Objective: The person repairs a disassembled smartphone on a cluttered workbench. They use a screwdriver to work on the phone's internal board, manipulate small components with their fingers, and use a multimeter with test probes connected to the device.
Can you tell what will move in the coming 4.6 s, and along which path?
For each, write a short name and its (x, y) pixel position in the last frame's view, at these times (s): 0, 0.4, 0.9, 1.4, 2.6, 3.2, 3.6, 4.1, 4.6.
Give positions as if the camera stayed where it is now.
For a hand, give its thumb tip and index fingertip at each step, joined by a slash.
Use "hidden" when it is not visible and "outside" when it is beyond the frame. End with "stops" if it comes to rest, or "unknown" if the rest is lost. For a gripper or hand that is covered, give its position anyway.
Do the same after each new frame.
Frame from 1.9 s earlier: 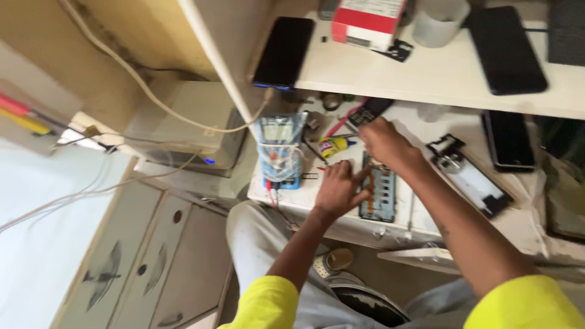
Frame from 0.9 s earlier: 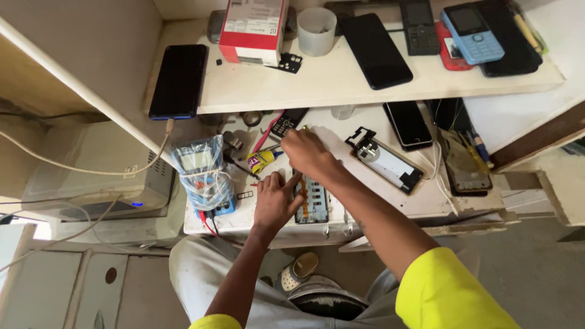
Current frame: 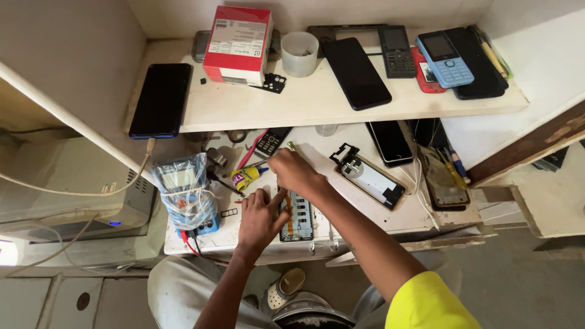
left hand: (287, 211)/(283, 189) (289, 211)/(286, 190) (289, 211)/(287, 188) (290, 212)/(288, 187) (288, 221)/(293, 194) (291, 220)/(295, 193) (294, 220)/(295, 192) (293, 218)/(288, 188) (285, 218)/(277, 193)
right hand: (282, 172)/(279, 172) (279, 169)/(273, 168) (282, 167)/(284, 172) (274, 154)/(281, 157) (336, 201)/(340, 197) (337, 200)/(341, 199) (339, 202)/(343, 203) stops

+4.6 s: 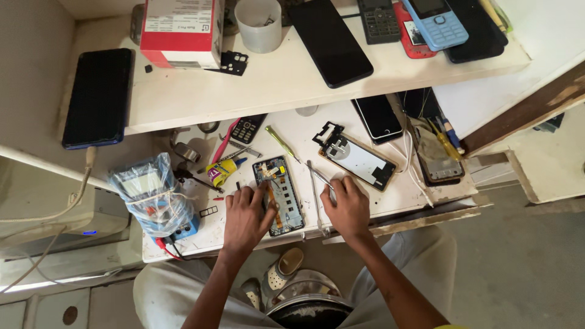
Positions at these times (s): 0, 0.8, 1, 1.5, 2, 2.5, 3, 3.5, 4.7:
left hand: (274, 206)/(263, 181) (273, 207)/(265, 183) (276, 208)/(267, 185) (281, 207)/(273, 184) (283, 206)/(273, 184) stops
right hand: (327, 186)/(333, 187) (330, 188)/(336, 182) (328, 168)/(327, 161) (314, 144)/(314, 144) (304, 159)/(305, 156) (296, 166)/(296, 164) stops

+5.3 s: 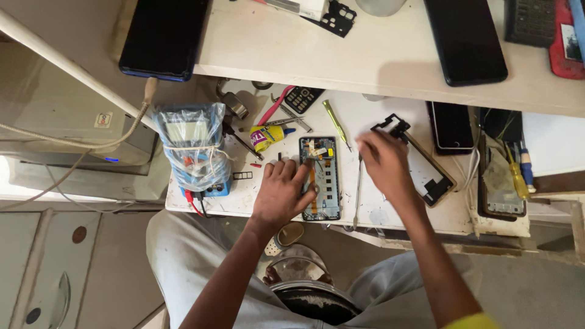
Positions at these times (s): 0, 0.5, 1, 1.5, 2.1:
silver metal screwdriver: (373, 172) (373, 172) (371, 154) (363, 140) (361, 139)
right hand: (359, 144)/(359, 140) (366, 187)/(377, 190) (380, 162)/(379, 153) (372, 143)/(371, 134) (370, 142)/(368, 134)

